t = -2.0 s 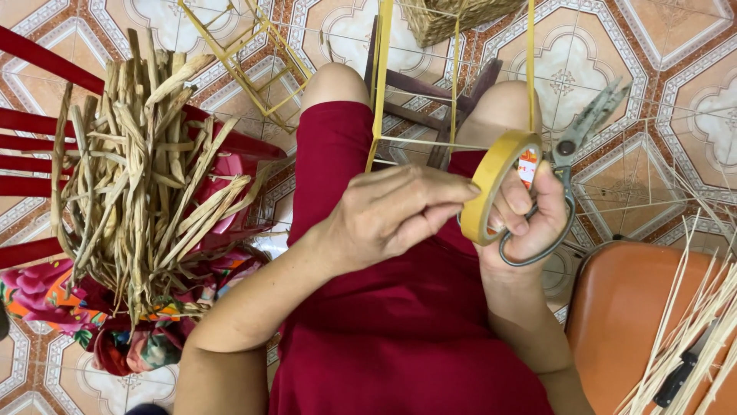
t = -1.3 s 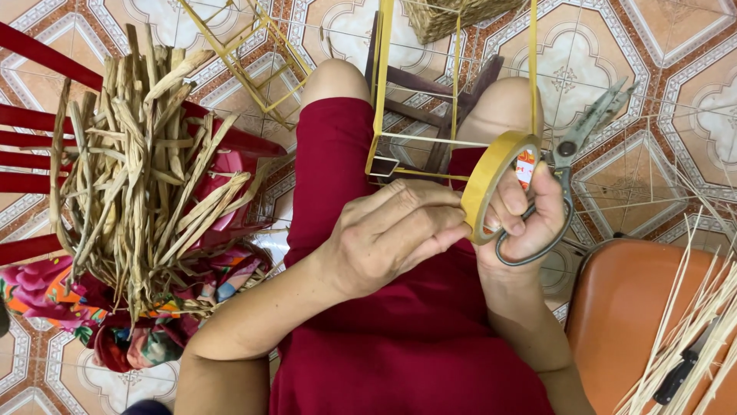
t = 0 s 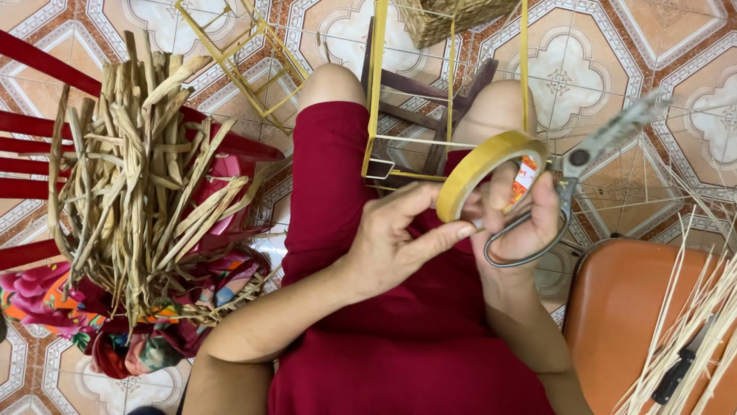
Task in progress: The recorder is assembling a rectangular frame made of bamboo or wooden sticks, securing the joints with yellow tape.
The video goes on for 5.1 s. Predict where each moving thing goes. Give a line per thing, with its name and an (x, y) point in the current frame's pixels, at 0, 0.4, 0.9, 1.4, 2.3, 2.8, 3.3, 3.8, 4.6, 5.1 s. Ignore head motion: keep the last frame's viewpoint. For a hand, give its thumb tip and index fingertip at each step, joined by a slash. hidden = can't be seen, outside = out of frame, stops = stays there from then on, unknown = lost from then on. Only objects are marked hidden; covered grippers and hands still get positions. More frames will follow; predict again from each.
yellow tape roll: (492, 176) (437, 188) (420, 191) (390, 192) (374, 174) (360, 175) (345, 172) (343, 171) (397, 164) (415, 163)
large metal scissors: (575, 161) (613, 186) (535, 149) (474, 163) (446, 208) (414, 189) (388, 177) (383, 178) (485, 220) (494, 229)
left hand: (468, 235)/(464, 204) (443, 254)/(440, 205) (422, 229)/(426, 185) (383, 213)/(386, 168) (379, 204)/(360, 183) (362, 205)/(345, 177) (348, 193)/(334, 178) (348, 193)/(336, 189) (401, 213)/(386, 203) (415, 215)/(404, 202)
right hand: (553, 176)/(514, 173) (529, 188)/(557, 167) (466, 186)/(483, 148) (421, 215)/(437, 176) (385, 220)/(420, 193) (371, 216)/(397, 184) (359, 204)/(376, 176) (358, 200)/(370, 172) (411, 227)/(450, 202) (419, 228)/(462, 205)

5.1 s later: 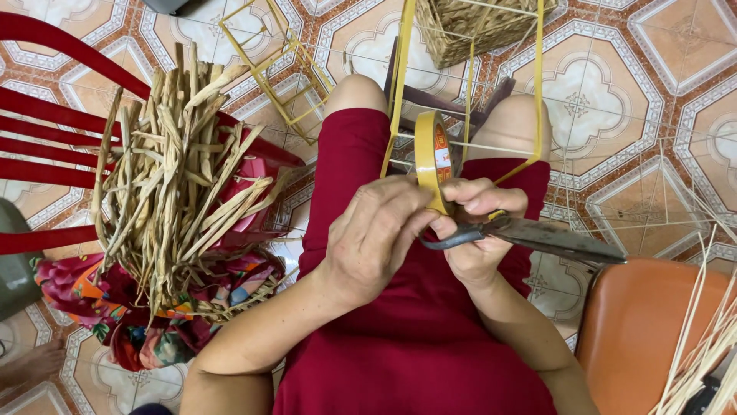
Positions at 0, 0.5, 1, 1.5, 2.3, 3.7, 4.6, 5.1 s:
yellow tape roll: (435, 161) (440, 163) (468, 169) (494, 178) (503, 182) (486, 173) (477, 177) (479, 176)
large metal scissors: (509, 231) (515, 239) (540, 257) (566, 272) (571, 277) (537, 268) (531, 258) (538, 251)
left hand: (433, 209)/(423, 193) (440, 213)/(425, 195) (460, 222)/(452, 208) (486, 232)/(479, 211) (481, 239)/(486, 228) (468, 204)/(454, 204) (456, 209)/(442, 206) (462, 237)/(446, 203)
right hand: (436, 226)/(478, 206) (438, 228)/(485, 213) (457, 237)/(509, 225) (481, 251)/(533, 238) (485, 252)/(535, 240) (465, 243)/(510, 235) (463, 234)/(509, 229) (469, 234)/(513, 225)

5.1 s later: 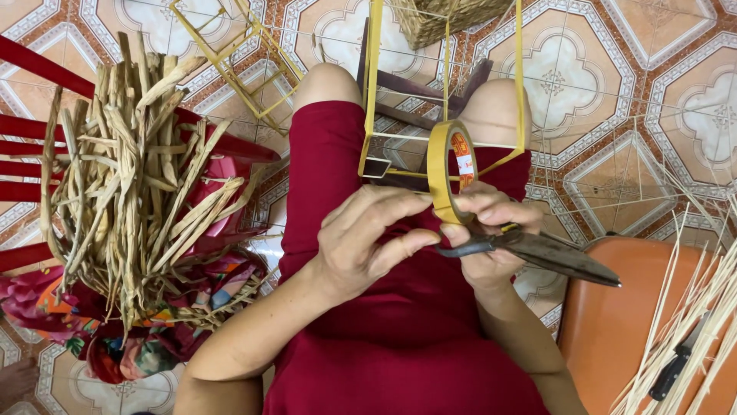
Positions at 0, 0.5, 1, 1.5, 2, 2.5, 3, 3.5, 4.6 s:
yellow tape roll: (453, 169) (436, 212) (436, 190) (436, 172) (456, 184) (573, 157) (533, 148) (532, 135) (536, 146)
large metal scissors: (516, 242) (501, 245) (506, 190) (491, 153) (510, 159) (644, 166) (584, 140) (582, 136) (617, 173)
left hand: (439, 235)/(420, 203) (422, 238)/(412, 232) (369, 160)/(367, 162) (367, 129)/(371, 133) (376, 139)/(384, 147) (362, 126)/(371, 151) (423, 149)/(459, 121) (502, 158)/(497, 138) (507, 143)/(520, 134)
right hand: (446, 229)/(490, 216) (450, 256)/(481, 228) (452, 217)/(479, 184) (443, 178)/(471, 150) (477, 203)/(497, 156) (588, 174)/(623, 162) (545, 151)/(570, 132) (540, 149)/(571, 129) (563, 168)/(625, 144)

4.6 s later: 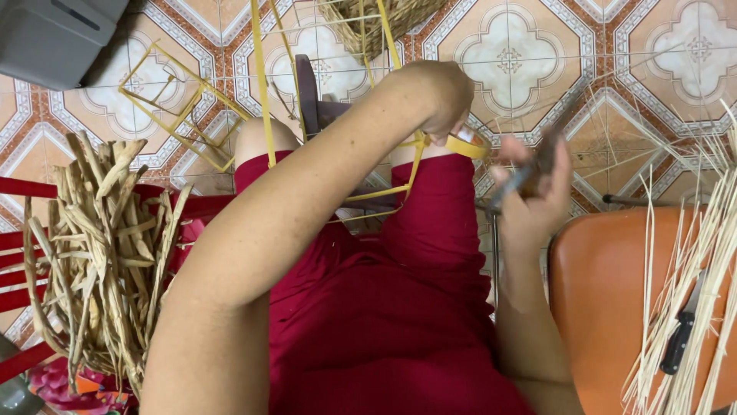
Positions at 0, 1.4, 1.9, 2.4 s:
large metal scissors: (541, 156) (501, 143) (441, 163) (445, 195)
yellow-taped rectangular frame: (336, 92) (334, 98) (311, 98) (356, 70)
left hand: (436, 147)/(449, 134) outside (224, 8)/outside unknown
right hand: (491, 161)/(540, 126) (454, 158)/(470, 137) (402, 176)/(412, 157) (423, 199)/(439, 172)

